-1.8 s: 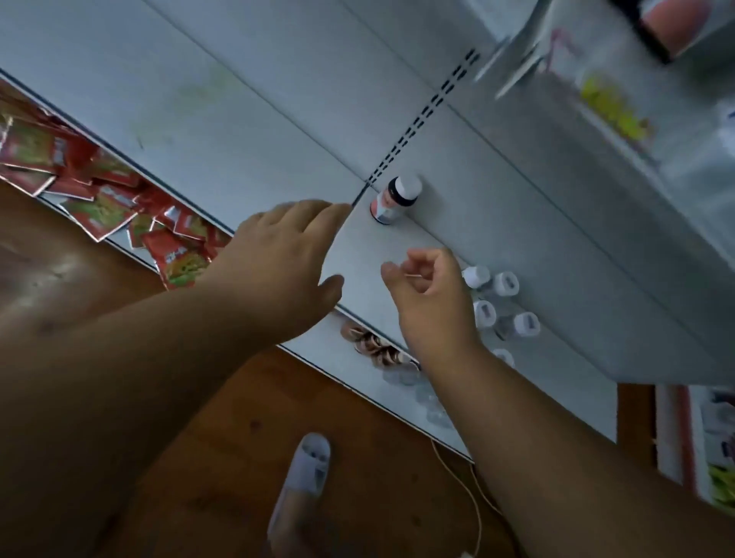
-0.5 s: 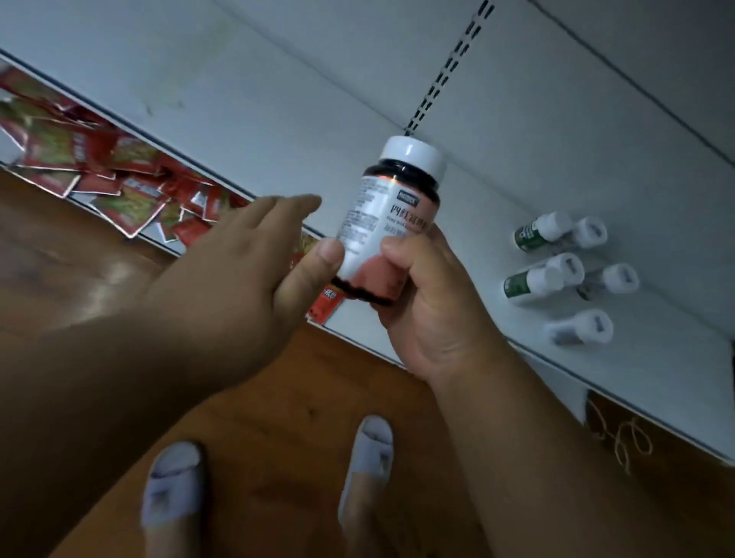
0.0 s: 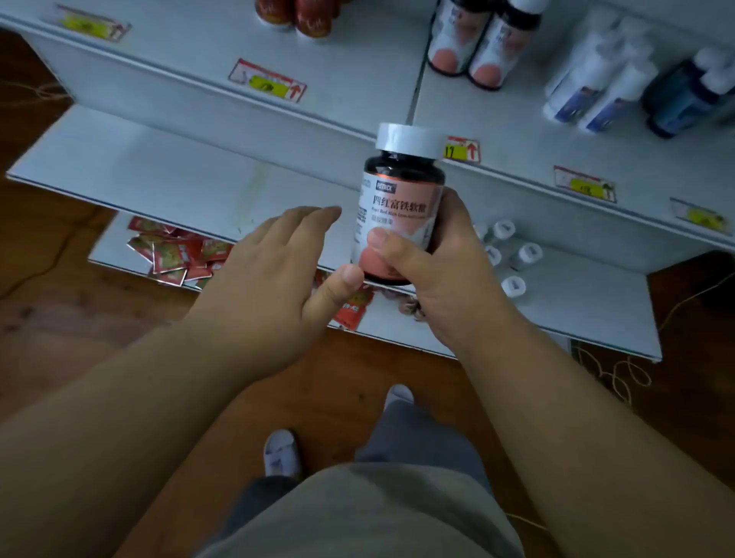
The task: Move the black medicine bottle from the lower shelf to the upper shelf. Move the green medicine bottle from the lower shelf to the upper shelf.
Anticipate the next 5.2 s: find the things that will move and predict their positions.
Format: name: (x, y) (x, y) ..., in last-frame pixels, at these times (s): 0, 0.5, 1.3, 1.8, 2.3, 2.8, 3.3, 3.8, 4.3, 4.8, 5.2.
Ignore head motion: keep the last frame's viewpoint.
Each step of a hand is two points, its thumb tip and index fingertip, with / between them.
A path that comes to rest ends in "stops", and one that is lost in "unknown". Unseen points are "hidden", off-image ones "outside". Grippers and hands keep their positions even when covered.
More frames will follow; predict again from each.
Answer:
black medicine bottle with pink label: (399, 205) (543, 68) (460, 43) stops
green-labelled medicine bottle: (470, 270) (470, 270) (470, 270) (470, 270) (470, 270) (472, 268) (486, 305) (179, 149) outside outside outside
left hand: (360, 262)/(336, 210) (520, 133)/(478, 79) (439, 100)/(424, 55) (471, 231)/(457, 178) (480, 303)/(479, 267) (459, 284)/(462, 257) (474, 312)/(460, 278) (41, 246)/(112, 122) unknown
right hand: (369, 238)/(397, 197) (507, 98)/(544, 54) (429, 74)/(477, 45) (494, 223)/(520, 208) (486, 297)/(503, 295) (457, 264)/(479, 270) (497, 300)/(488, 289) (125, 47)/(163, 94) unknown

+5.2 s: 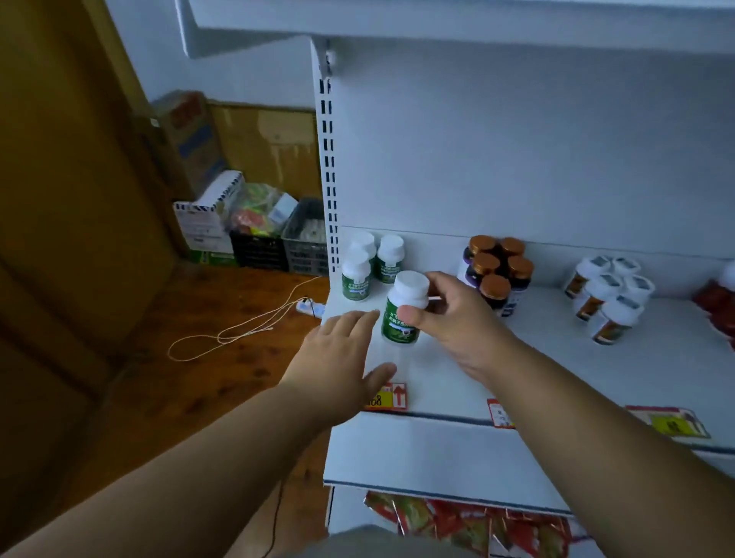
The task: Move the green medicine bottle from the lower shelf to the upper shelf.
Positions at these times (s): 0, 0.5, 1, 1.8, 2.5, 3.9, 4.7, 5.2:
green-labelled medicine bottle: (404, 307) (395, 282) (385, 273) stops
left hand: (399, 358)/(379, 300) (366, 306)/(360, 250) (365, 308)/(358, 249) outside outside outside outside outside
right hand: (394, 310)/(405, 285) (387, 284)/(399, 269) (378, 293)/(402, 272) outside outside outside outside outside

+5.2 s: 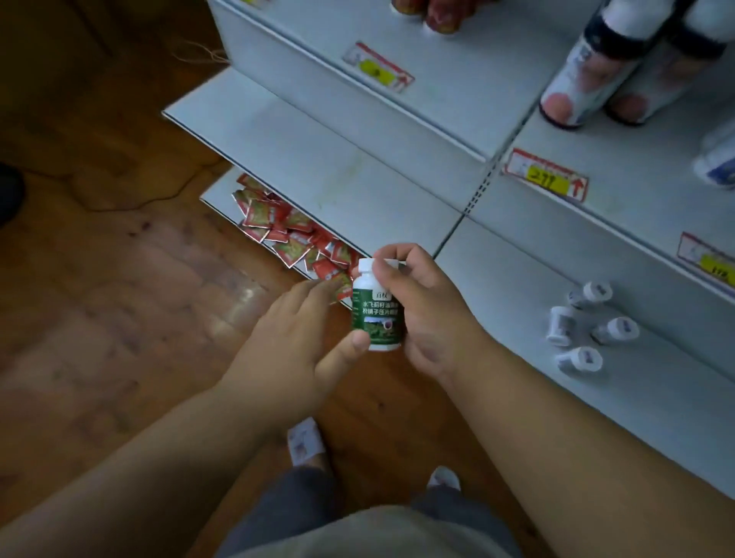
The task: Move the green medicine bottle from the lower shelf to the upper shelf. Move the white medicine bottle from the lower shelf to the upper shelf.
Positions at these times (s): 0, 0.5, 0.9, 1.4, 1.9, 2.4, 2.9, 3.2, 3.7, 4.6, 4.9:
green-labelled medicine bottle: (378, 305) outside outside outside outside outside outside hidden hidden hidden hidden
left hand: (367, 325)/(343, 277) (147, 12)/outside outside outside outside outside outside outside (197, 159)/(264, 151) (543, 317)/(569, 287) (543, 342)/(559, 305)
right hand: (371, 263)/(376, 260) outside outside outside outside outside outside outside (188, 122)/(233, 127) (569, 334)/(597, 333) (563, 345)/(582, 340)

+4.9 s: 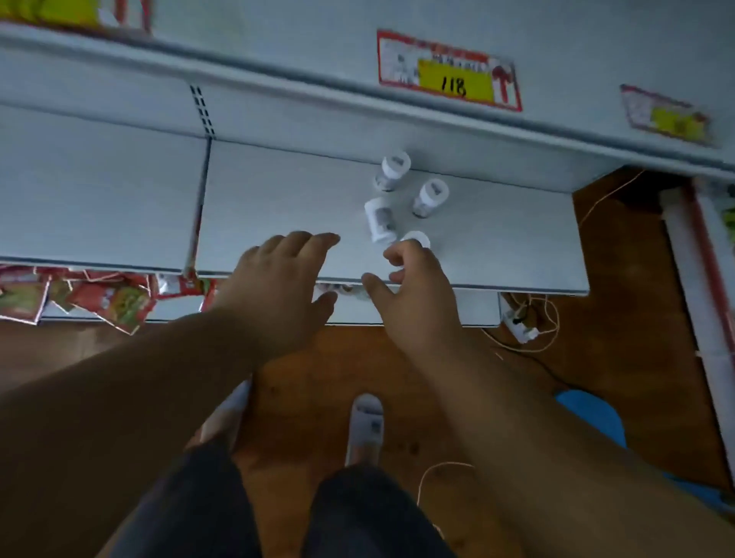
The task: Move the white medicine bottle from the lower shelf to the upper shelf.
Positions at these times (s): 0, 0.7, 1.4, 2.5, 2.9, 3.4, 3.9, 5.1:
white medicine bottle with gold trim: (380, 220) (373, 201) (334, 345) outside outside outside outside outside
left hand: (337, 289)/(334, 227) (348, 264)/(338, 227) (251, 409)/(266, 323) outside outside outside outside (402, 297)/(411, 256)
right hand: (364, 274)/(384, 252) (370, 225)/(374, 205) (328, 376)/(357, 314) outside outside outside outside (423, 280)/(444, 266)

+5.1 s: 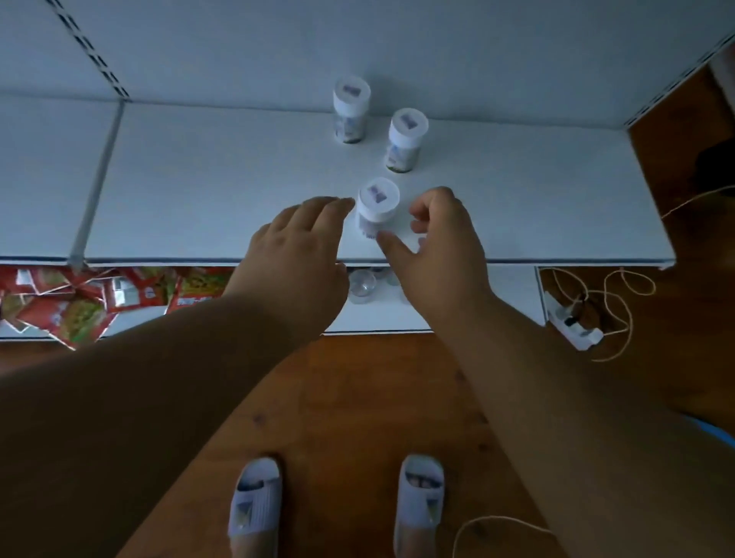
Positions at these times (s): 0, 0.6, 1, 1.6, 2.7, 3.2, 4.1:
white medicine bottle with gold trim: (377, 207) (384, 254) hidden hidden hidden outside outside
left hand: (337, 261)/(345, 193) (347, 277)/(337, 226) unknown
right hand: (374, 235)/(408, 211) (380, 237)/(388, 216) unknown

